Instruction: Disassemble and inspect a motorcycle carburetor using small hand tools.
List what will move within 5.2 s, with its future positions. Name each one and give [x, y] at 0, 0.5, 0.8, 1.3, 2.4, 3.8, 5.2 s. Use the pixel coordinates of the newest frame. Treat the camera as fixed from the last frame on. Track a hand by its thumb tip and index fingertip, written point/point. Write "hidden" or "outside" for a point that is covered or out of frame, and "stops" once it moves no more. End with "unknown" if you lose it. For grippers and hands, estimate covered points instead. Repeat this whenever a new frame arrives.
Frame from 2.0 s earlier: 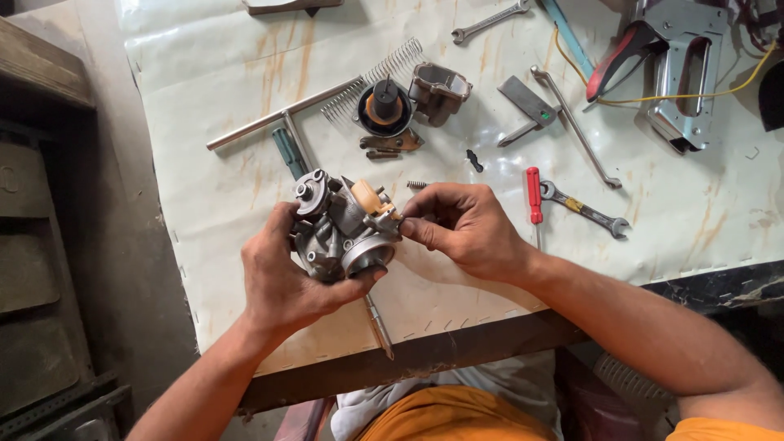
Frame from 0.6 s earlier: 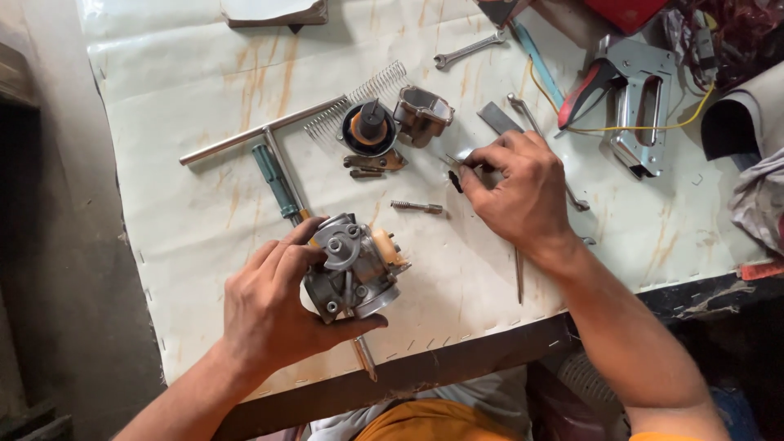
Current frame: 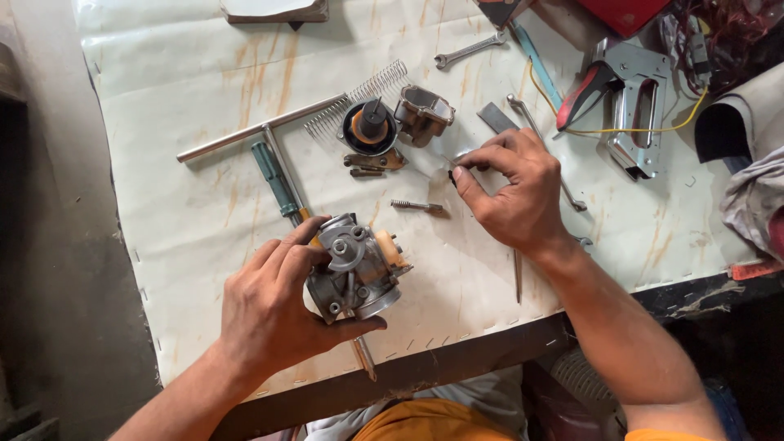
thin metal float pin: [446, 165] [449, 101] hidden hidden hidden hidden hidden
pale orange plastic float: [387, 249] [387, 252] [386, 250] [388, 249] [391, 244] [389, 245] [437, 190]
left hand: [373, 321]/[319, 256] [375, 328]/[318, 260] [374, 327]/[318, 260] [369, 320]/[318, 264] [370, 312]/[319, 258] [370, 309]/[319, 262] [369, 326]/[319, 272]
right hand: [459, 170]/[467, 162] [462, 110]/[468, 102] [480, 111]/[474, 99] [419, 275]/[400, 217] [419, 268]/[391, 213] [415, 272]/[388, 236] [460, 223]/[458, 182]

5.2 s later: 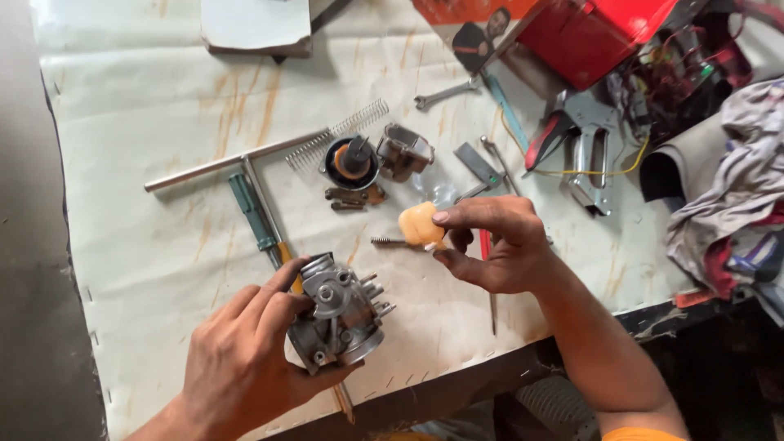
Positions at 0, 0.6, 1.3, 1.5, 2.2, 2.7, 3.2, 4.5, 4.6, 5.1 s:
grey metal carburetor body: [337, 315] [336, 313] [339, 305] [341, 303] [335, 286] [349, 293] [350, 291] [351, 319] [351, 319] [362, 322]
pale orange plastic float: [421, 224] [433, 123] [412, 136] [417, 135] [399, 123] stops
left hand: [347, 359]/[296, 305] [347, 365]/[298, 302] [348, 358]/[305, 292] [350, 358]/[305, 294] [352, 339]/[303, 279] [354, 338]/[319, 276] [364, 340]/[319, 280] [363, 377]/[329, 263] [365, 374]/[329, 263] [365, 374]/[349, 266]
right hand: [439, 254]/[440, 217] [453, 151]/[419, 119] [437, 152]/[392, 124] [445, 154]/[399, 125] [454, 255]/[451, 235] [420, 319]/[420, 294] [420, 308]/[422, 295] [425, 273]/[423, 257] [424, 277]/[422, 261] [614, 126]/[620, 114]

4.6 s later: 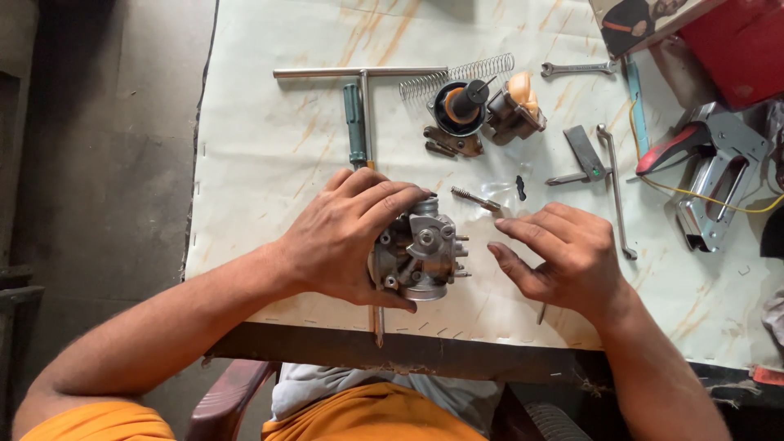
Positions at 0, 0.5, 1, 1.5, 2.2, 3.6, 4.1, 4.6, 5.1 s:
grey metal carburetor body: [416, 250] [423, 258] [430, 282] [437, 273] [442, 263] [447, 265] stops
open-end wrench with yellow band: [602, 263] [602, 263] [593, 276] [546, 315] [450, 312] [458, 318] [484, 313] [488, 307] [480, 291]
left hand: [407, 306]/[419, 190] [406, 307]/[433, 200] [424, 339]/[441, 230] [434, 328]/[438, 238] [447, 321]/[436, 232] [450, 320]/[438, 231] [450, 327]/[439, 231] [455, 323]/[443, 230] [447, 315]/[443, 230]
right hand: [495, 242]/[502, 224] [767, 162]/[781, 151] [585, 283]/[602, 275] [552, 323]/[563, 302] [460, 331]/[478, 309] [464, 334]/[468, 315] [502, 375]/[512, 338] [487, 315]/[497, 294] [474, 296]/[491, 277]

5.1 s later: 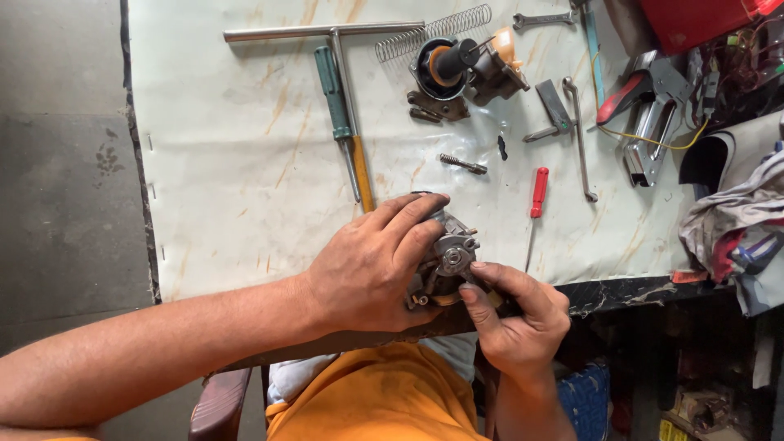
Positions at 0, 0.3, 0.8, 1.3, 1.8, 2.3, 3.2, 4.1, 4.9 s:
grey metal carburetor body: [442, 255] [441, 254] [441, 255] [441, 254] [441, 254] [439, 276] [433, 288] [445, 283] [443, 288]
open-end wrench with yellow band: [489, 293] [490, 294] [487, 291] [487, 292] [493, 290] [488, 303] [495, 269] [476, 335] [502, 275]
left hand: [440, 307]/[436, 224] [439, 305]/[437, 224] [437, 302]/[438, 226] [435, 306]/[439, 226] [441, 300]/[438, 221] [434, 321]/[461, 242] [429, 327]/[462, 255] [443, 337]/[456, 238] [432, 327]/[455, 245]
right hand: [464, 284]/[481, 264] [457, 282]/[480, 258] [464, 275]/[470, 256] [465, 275]/[470, 257] [466, 276]/[484, 262] [450, 290]/[474, 276] [457, 281]/[511, 252] [457, 307]/[474, 296] [492, 287]/[512, 258]

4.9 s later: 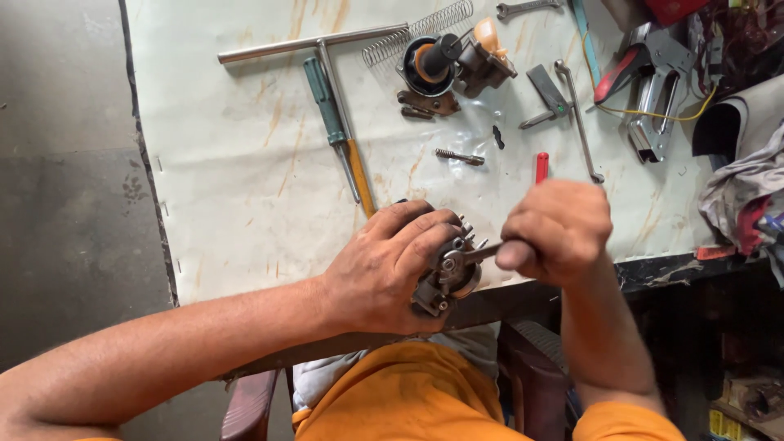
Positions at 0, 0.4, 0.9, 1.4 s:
open-end wrench with yellow band: [500, 249] [475, 223] [499, 215] [511, 317]
left hand: [442, 311]/[451, 224] [442, 320]/[450, 228] [441, 338]/[450, 232] [446, 342]/[450, 221]
right hand: [489, 260]/[510, 232] [430, 220]/[495, 180] [475, 206]/[538, 184] [508, 324]/[510, 306]

